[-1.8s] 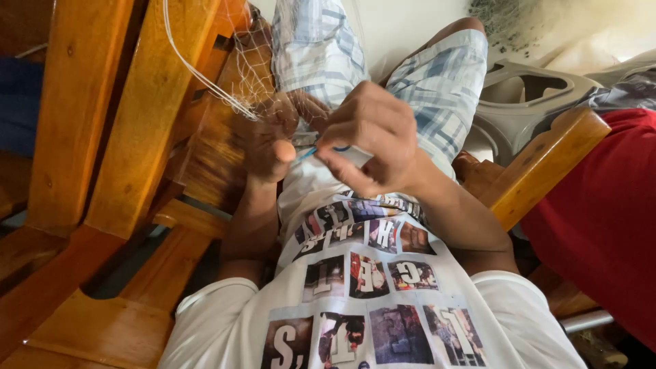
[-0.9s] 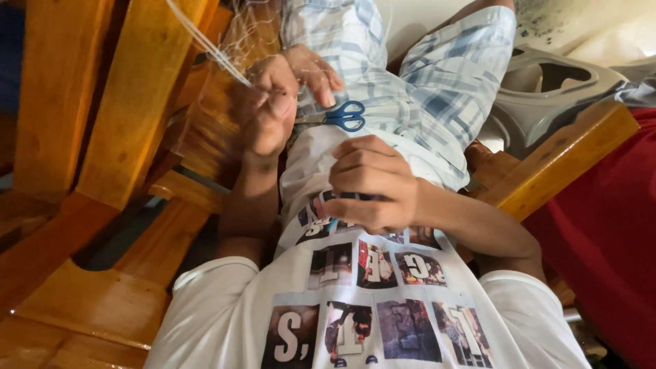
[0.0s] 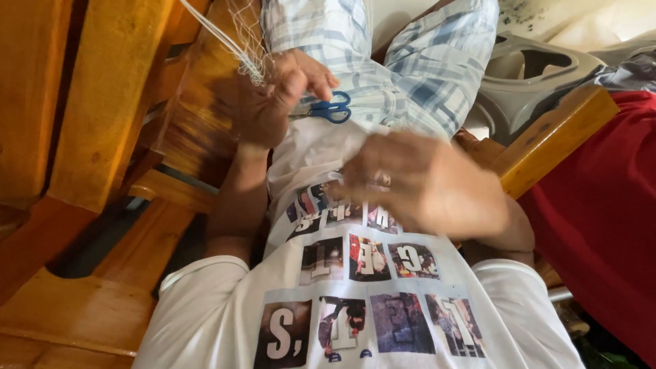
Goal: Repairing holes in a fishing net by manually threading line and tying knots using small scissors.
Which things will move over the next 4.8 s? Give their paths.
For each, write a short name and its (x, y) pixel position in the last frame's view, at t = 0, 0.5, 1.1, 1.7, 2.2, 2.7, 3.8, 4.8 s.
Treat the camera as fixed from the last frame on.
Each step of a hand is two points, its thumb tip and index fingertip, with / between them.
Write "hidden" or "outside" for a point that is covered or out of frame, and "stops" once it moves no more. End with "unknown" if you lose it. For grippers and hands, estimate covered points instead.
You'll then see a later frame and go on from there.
blue netting needle: (380, 129) (332, 84) (277, 146) (284, 176) (400, 91) (379, 99) (329, 77) (404, 119)
fishing net with white edge cord: (244, 46) (243, 45) (228, 43) (234, 27) (251, 38) (245, 38) (236, 47) (239, 52)
left hand: (299, 79)/(314, 96) (288, 73)/(295, 110) (316, 80)/(324, 80) (275, 80)/(277, 86) (316, 122)/(301, 107) (317, 124)/(298, 101) (328, 103)/(296, 94) (313, 90)/(319, 95)
right hand: (367, 172)/(330, 185) (332, 74)/(346, 79) (262, 145)/(256, 167) (299, 187)/(281, 181) (405, 88)/(396, 75) (377, 96)/(383, 89) (329, 90)/(341, 60) (395, 137)/(376, 69)

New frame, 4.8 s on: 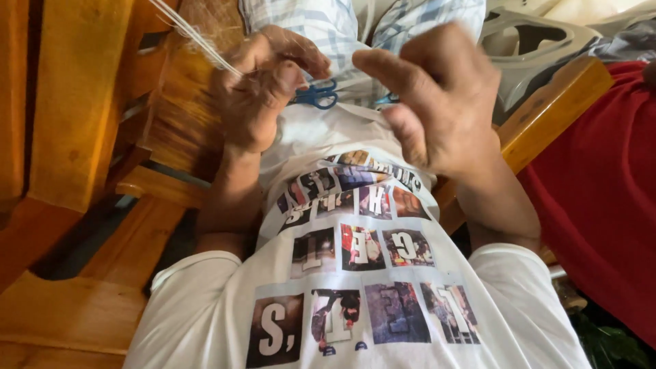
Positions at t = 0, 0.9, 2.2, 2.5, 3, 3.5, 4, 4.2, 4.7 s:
blue netting needle: (390, 99) (312, 32) (378, 153) (376, 185) (380, 182) (368, 163) hidden hidden hidden
fishing net with white edge cord: (210, 36) (204, 12) (208, 39) (200, 33) (211, 39) (207, 19) (217, 8) (223, 7) (249, 0)
left hand: (292, 73)/(300, 79) (266, 45)/(299, 36) (326, 77)/(281, 73) (314, 76)/(272, 71) (301, 64)/(276, 97) (305, 74)/(274, 104) (283, 59)/(289, 75) (281, 55)/(286, 77) (324, 55)/(352, 61)
right hand: (380, 119)/(358, 49) (323, 24)/(331, 27) (350, 153)/(351, 143) (361, 176)/(344, 159) (350, 177)/(332, 167) (327, 175)/(312, 155) (341, 125)/(332, 85) (348, 107)/(347, 90) (391, 91)/(399, 91)

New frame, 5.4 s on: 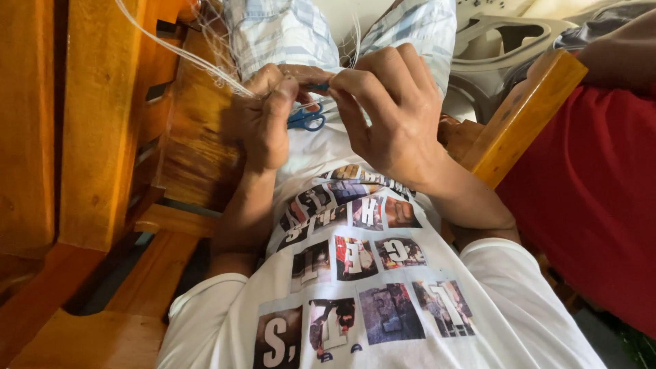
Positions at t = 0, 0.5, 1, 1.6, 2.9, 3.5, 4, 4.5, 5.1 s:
blue netting needle: (323, 87) (316, 88) (275, 221) (387, 120) (341, 118) (350, 161) (341, 163) (332, 166) (341, 171)
fishing net with white edge cord: (220, 53) (217, 54) (191, 68) (182, 82) (185, 86) (178, 85) (185, 83) (179, 84) (167, 85)
left hand: (291, 87)/(314, 90) (283, 91)/(286, 113) (276, 101)/(289, 98) (271, 108)/(250, 109) (278, 108)/(250, 111) (270, 100)/(239, 107) (276, 97)/(249, 106) (273, 97)/(242, 105) (251, 89)/(224, 99)
right hand: (332, 81)/(336, 78) (334, 84)/(332, 78) (252, 256)/(261, 269) (348, 123)/(349, 114) (298, 92)/(302, 86) (344, 155)/(320, 136) (312, 136)/(295, 136) (324, 147)/(304, 148) (340, 168)/(314, 152)

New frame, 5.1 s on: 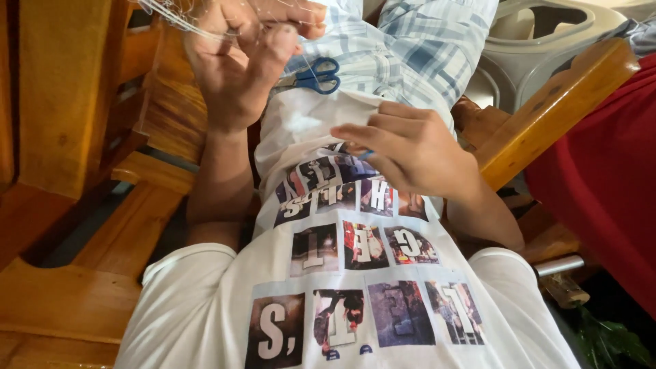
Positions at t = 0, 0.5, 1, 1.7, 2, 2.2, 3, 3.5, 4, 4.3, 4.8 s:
blue netting needle: (366, 155) (482, 87) (393, 0) outside (380, 10) (360, 19) hidden hidden (342, 36) (352, 42) (356, 65)
fishing net with white edge cord: (190, 14) (173, 10) outside outside outside outside outside outside outside outside outside
left hand: (290, 40)/(255, 46) (302, 35)/(259, 43) (294, 27)/(262, 6) (288, 22)/(300, 12) (326, 51)/(297, 16) (327, 45)/(296, 19) (340, 61)/(314, 45) (309, 31)/(314, 40) (298, 42)/(294, 45) (296, 43)/(295, 40) (300, 55)/(292, 55)
right hand: (364, 150)/(341, 129) (444, 94)/(431, 87) outside (392, 3)/(388, 6) (446, 50)/(435, 27) (377, 2)/(392, 7) (266, 212)/(255, 225) (352, 120)/(347, 130) (348, 32)/(356, 34) (364, 24)/(370, 34) (369, 65)/(379, 66)

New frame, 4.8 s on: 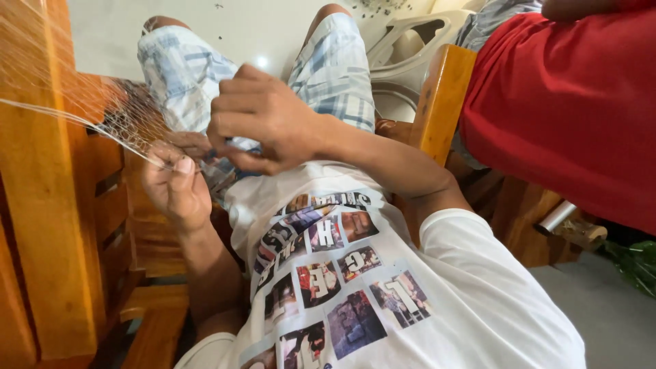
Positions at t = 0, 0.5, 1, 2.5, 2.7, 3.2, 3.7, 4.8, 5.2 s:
blue netting needle: (212, 154) (216, 198) hidden (231, 225) (233, 224) (220, 140) (187, 138) (272, 177) (275, 225)
fishing net with white edge cord: (118, 118) (121, 116) (122, 126) (119, 133) (121, 130) (110, 145) (106, 145) (118, 144) (117, 145)
left hand: (190, 162)/(185, 164) (191, 157)/(187, 172) (135, 174)/(179, 175) (215, 142)/(187, 163) (222, 144)/(193, 162) (171, 153)/(185, 155) (167, 153)/(180, 149) (190, 157)/(170, 168) (205, 162)/(175, 177)
right hand: (225, 147)/(228, 146) (229, 187)/(219, 188) (253, 169)/(239, 132) (226, 222)/(212, 218) (229, 224)/(215, 217) (219, 135)/(205, 127) (187, 130)/(185, 125) (256, 186)/(241, 179) (278, 225)/(222, 225)

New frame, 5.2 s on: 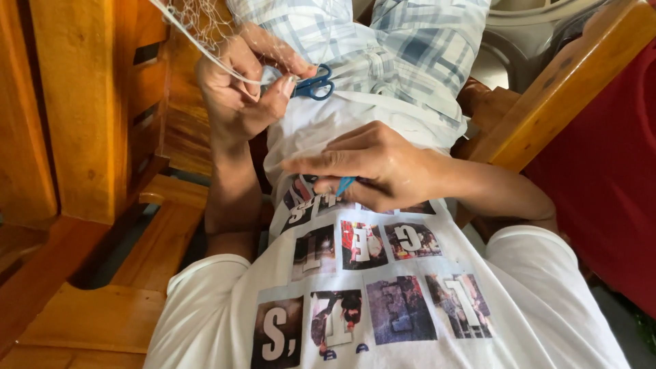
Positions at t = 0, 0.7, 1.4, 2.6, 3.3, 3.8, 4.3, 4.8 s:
blue netting needle: (345, 184) (357, 43) (355, 52) (339, 162) (298, 73) (239, 236) (311, 171) (500, 98)
fishing net with white edge cord: (203, 26) (229, 21) (232, 16) (232, 28) (207, 26) (220, 38) (200, 29) (196, 45)
left hand: (292, 83)/(254, 90) (284, 74)/(274, 31) (279, 52)/(282, 40) (300, 82)/(278, 63) (251, 78)/(271, 80) (325, 113)/(301, 85) (293, 147)/(271, 91) (313, 95)/(273, 91)
right hand: (343, 183)/(293, 165) (311, 71)/(305, 46) (303, 76)/(301, 68) (323, 211)/(297, 136) (297, 76)/(313, 69) (256, 221)/(270, 203) (310, 146)/(329, 116) (485, 112)/(503, 78)

